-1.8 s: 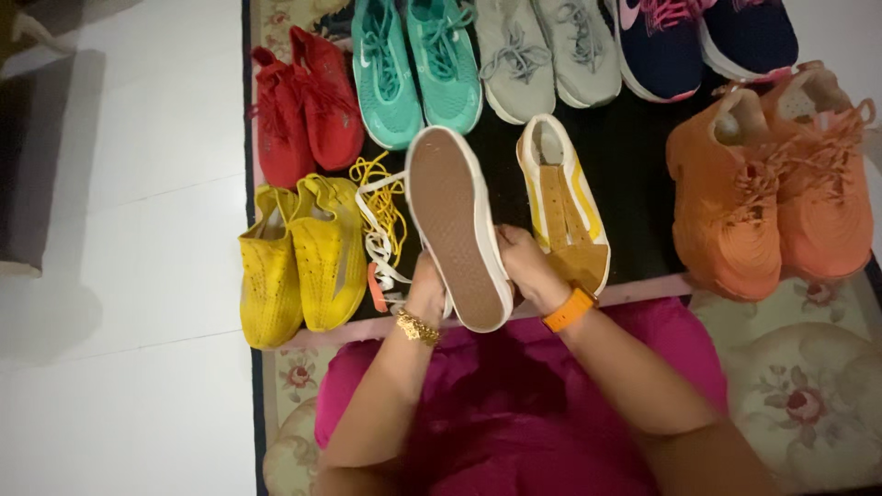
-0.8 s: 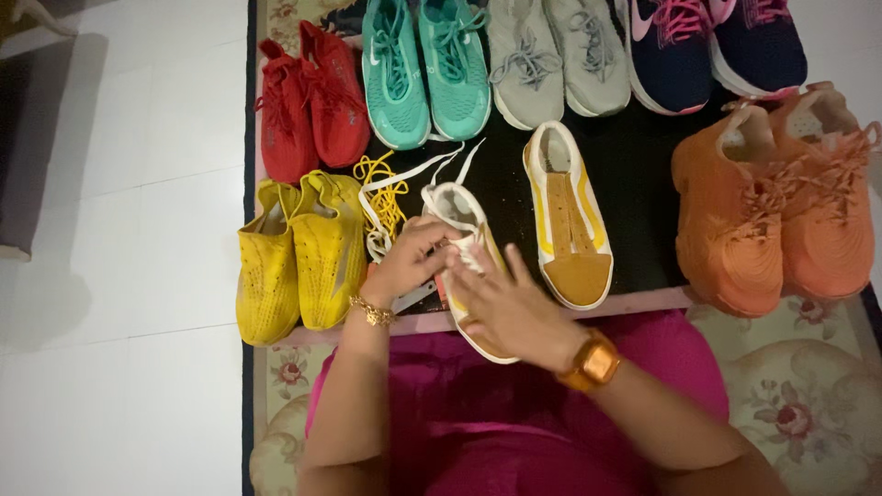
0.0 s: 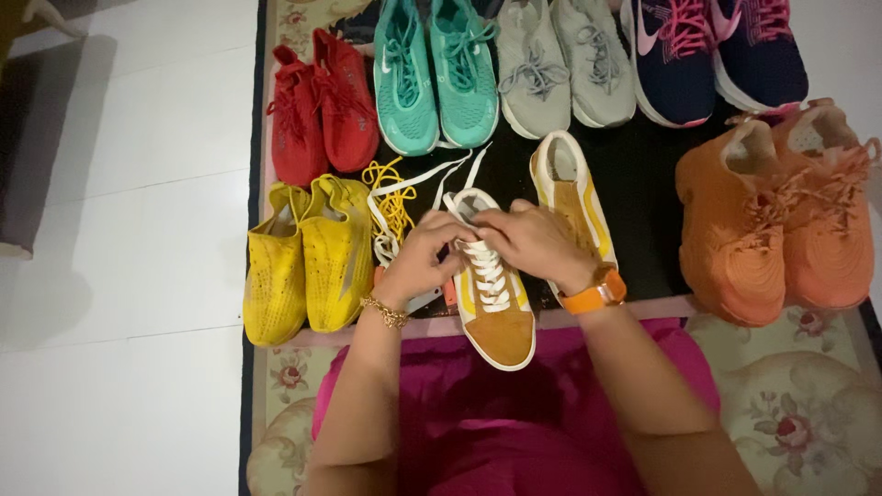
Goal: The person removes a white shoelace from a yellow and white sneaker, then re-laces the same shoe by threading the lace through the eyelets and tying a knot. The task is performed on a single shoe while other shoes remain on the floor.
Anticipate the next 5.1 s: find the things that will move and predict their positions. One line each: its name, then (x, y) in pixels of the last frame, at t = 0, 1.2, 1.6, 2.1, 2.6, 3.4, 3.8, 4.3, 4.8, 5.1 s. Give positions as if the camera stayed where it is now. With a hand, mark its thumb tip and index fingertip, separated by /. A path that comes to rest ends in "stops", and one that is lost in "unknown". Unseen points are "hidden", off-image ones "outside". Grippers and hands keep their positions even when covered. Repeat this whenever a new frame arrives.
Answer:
yellow and white sneaker: (491, 285) (488, 272) (493, 266) (464, 247) (487, 289) (487, 283) (487, 283) (487, 283) (498, 287) (514, 296)
white shoelace: (485, 269) (485, 268) (497, 259) (535, 287) (513, 275) (524, 247) (472, 252) (472, 258) (481, 259) (478, 285)
left hand: (459, 257)/(470, 239) (465, 264)/(472, 258) (502, 290)/(475, 253) (482, 293)/(485, 284) (484, 297)/(486, 294) (432, 209)/(446, 221) (394, 200)/(404, 192) (449, 272)/(439, 282) (488, 283)/(483, 283) (499, 304)/(507, 306)
right hand: (484, 236)/(481, 222) (480, 254)/(465, 229) (499, 229)/(482, 225) (540, 279)/(526, 260) (524, 266)/(514, 244) (644, 183)/(625, 175) (522, 252)/(526, 244) (470, 262)/(492, 260) (492, 251)/(488, 255) (498, 295)/(483, 282)

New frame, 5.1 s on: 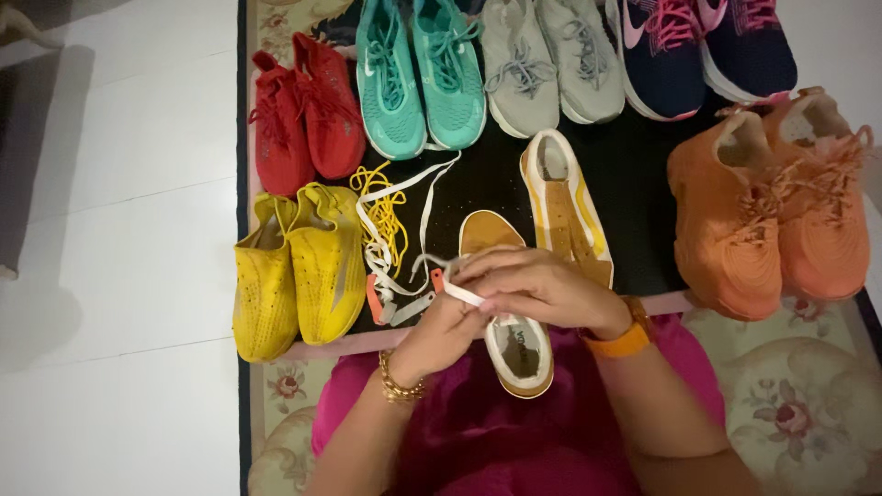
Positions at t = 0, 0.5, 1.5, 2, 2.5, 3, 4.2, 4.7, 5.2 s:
yellow and white sneaker: (504, 303) (503, 301) (503, 301) (499, 302) (500, 308) (492, 299) (495, 307) (491, 309) (477, 276)
white shoelace: (469, 292) (503, 297) (495, 293) (497, 291) (495, 293) (489, 282) (493, 287) (485, 290) (432, 272)
left hand: (491, 310)/(499, 311) (500, 302)/(505, 296) (432, 313)/(440, 313) (495, 342)/(483, 288) (472, 318)/(471, 293) (476, 310)/(473, 287) (482, 316)/(480, 299) (487, 306)/(486, 290) (435, 294)/(421, 252)
right hand: (487, 304)/(472, 291) (531, 316)/(519, 302) (621, 230)/(627, 212) (514, 305)/(517, 258) (537, 300)/(527, 269) (514, 314)/(505, 298) (508, 312)/(502, 292) (494, 304)/(491, 287) (463, 372)/(466, 318)

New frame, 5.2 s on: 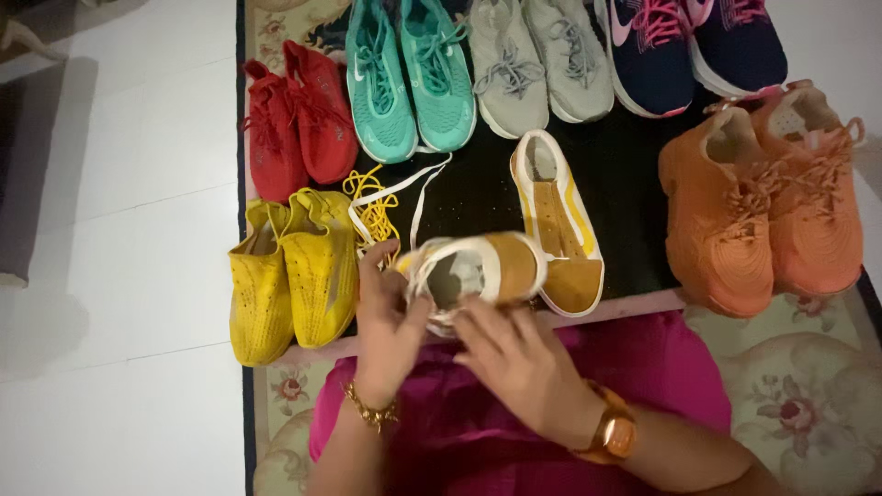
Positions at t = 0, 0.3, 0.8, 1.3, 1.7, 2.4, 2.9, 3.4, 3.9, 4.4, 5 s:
yellow and white sneaker: (466, 278) (460, 306) (464, 307) (468, 297) stops
white shoelace: (420, 276) (459, 315) (466, 298) (464, 283) (463, 283) (464, 283) (458, 275) (456, 283) (456, 280) (449, 281) (459, 284)
left hand: (425, 298)/(409, 255) (451, 295)/(464, 275) (446, 296)/(457, 269) (446, 268)/(451, 261) (453, 290)/(429, 287) (408, 305)/(409, 310) (433, 260)/(448, 254) (440, 264)/(445, 241) (444, 265)/(432, 250) (440, 268)/(447, 264) (453, 283)/(449, 278)
right hand: (455, 375)/(456, 321) (457, 352)/(463, 282) (482, 287)/(471, 275) (485, 269)/(483, 260) (479, 272)/(483, 262) (499, 265)/(503, 262) (476, 257)/(462, 246) (463, 277)/(448, 268) (461, 279)/(454, 272) (458, 275)/(461, 267) (465, 269)/(444, 250)

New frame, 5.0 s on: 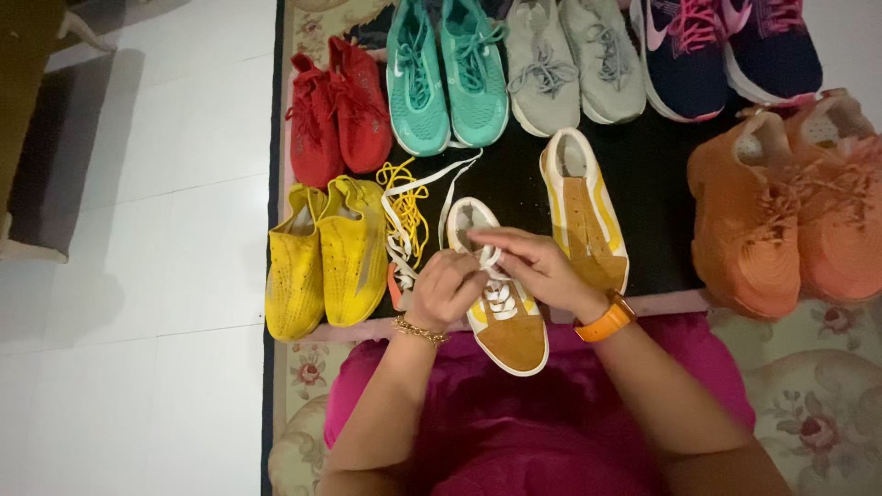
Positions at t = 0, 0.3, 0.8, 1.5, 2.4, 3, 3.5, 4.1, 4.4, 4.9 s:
yellow and white sneaker: (498, 288) (498, 288) (498, 288) (498, 287) (607, 259) (693, 226) (620, 225) (608, 218) stops
yellow and white sneaker: (584, 218) (584, 218) (584, 218) (584, 218) (584, 218) (589, 216) (497, 270) (495, 269) (499, 264) (509, 259)
white shoelace: (492, 273) (488, 267) (490, 260) (487, 278) (597, 275) (615, 254) (626, 239) (615, 201) stops
left hand: (485, 272)/(482, 266) (465, 277)/(458, 274) (443, 288)/(437, 275) (437, 263)/(436, 256) (517, 332)/(515, 275) (584, 199)/(569, 167) (485, 235)/(469, 236) (493, 227)/(480, 226) (504, 258)/(488, 231) (437, 233)/(431, 221)
right hand: (498, 259)/(479, 240) (512, 246)/(502, 239) (535, 231)/(526, 208) (476, 258)/(480, 235) (622, 229)/(623, 217) (667, 211)/(668, 193) (595, 198)/(594, 189) (499, 266)/(492, 226) (505, 253)/(512, 237) (510, 247)/(510, 227)

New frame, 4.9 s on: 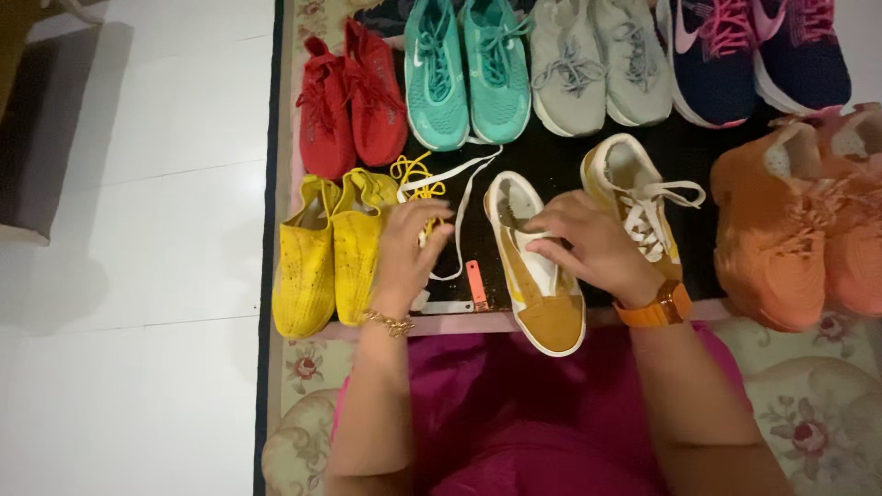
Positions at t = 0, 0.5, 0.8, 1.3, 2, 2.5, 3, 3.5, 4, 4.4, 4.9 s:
yellow and white sneaker: (535, 265) (509, 249) stops
white shoelace: (444, 207) (434, 219) (431, 219) (442, 250) (379, 262) (386, 264) (455, 260) (528, 278) (585, 235) (551, 280) (549, 254)
left hand: (454, 233)/(448, 221) (444, 272)/(443, 272) (426, 248)/(426, 239) (475, 279)/(477, 261) (274, 258)/(266, 230) (205, 274)/(202, 251) (301, 261)/(307, 245) (418, 275)/(431, 260) (375, 256)/(389, 248) (486, 299)/(490, 265) (352, 257)/(363, 260)
right hand: (531, 251)/(532, 230) (503, 249)/(520, 237) (502, 247)/(504, 222) (496, 282)/(482, 260) (513, 287)/(501, 276) (614, 247)/(593, 224) (736, 219)/(730, 186) (653, 272)/(635, 261) (796, 187)/(806, 164) (496, 312)/(490, 289) (621, 246)/(616, 248)

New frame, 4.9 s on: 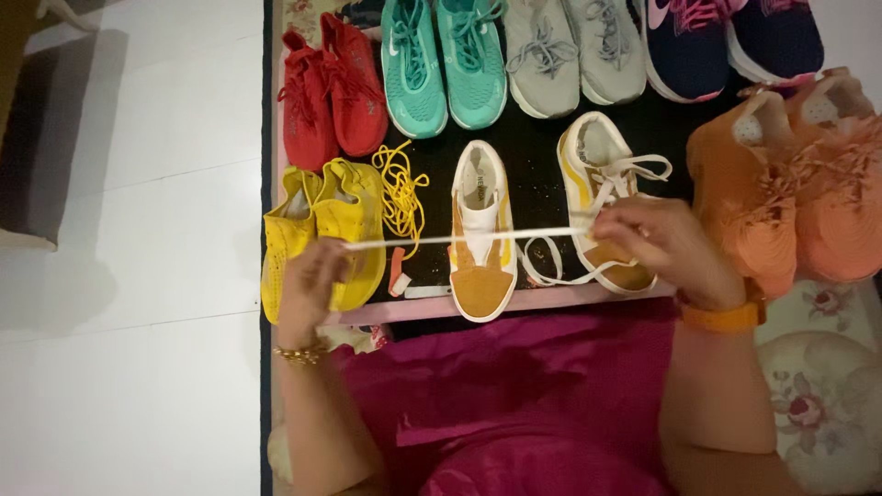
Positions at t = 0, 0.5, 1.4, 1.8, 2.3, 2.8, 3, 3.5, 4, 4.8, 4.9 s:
white shoelace: (531, 241) (527, 267) (545, 267) (491, 348) (506, 343) (541, 289) (556, 275) stops
left hand: (337, 252)/(349, 255) (452, 300)/(458, 290) (454, 271)/(461, 271) (246, 231)/(264, 234) (413, 267)/(417, 266) (449, 282)/(448, 278) (451, 280)/(450, 275) (458, 277)/(455, 280) (457, 284)/(459, 284) (462, 280)/(453, 278) (465, 278)/(455, 277)
right hand: (601, 230)/(598, 232) (498, 287)/(489, 254) (465, 282)/(471, 271) (480, 393)/(485, 384) (508, 268)/(508, 252) (478, 269)/(487, 267) (482, 270)/(493, 272) (476, 278)/(483, 272) (478, 283)/(481, 264) stops

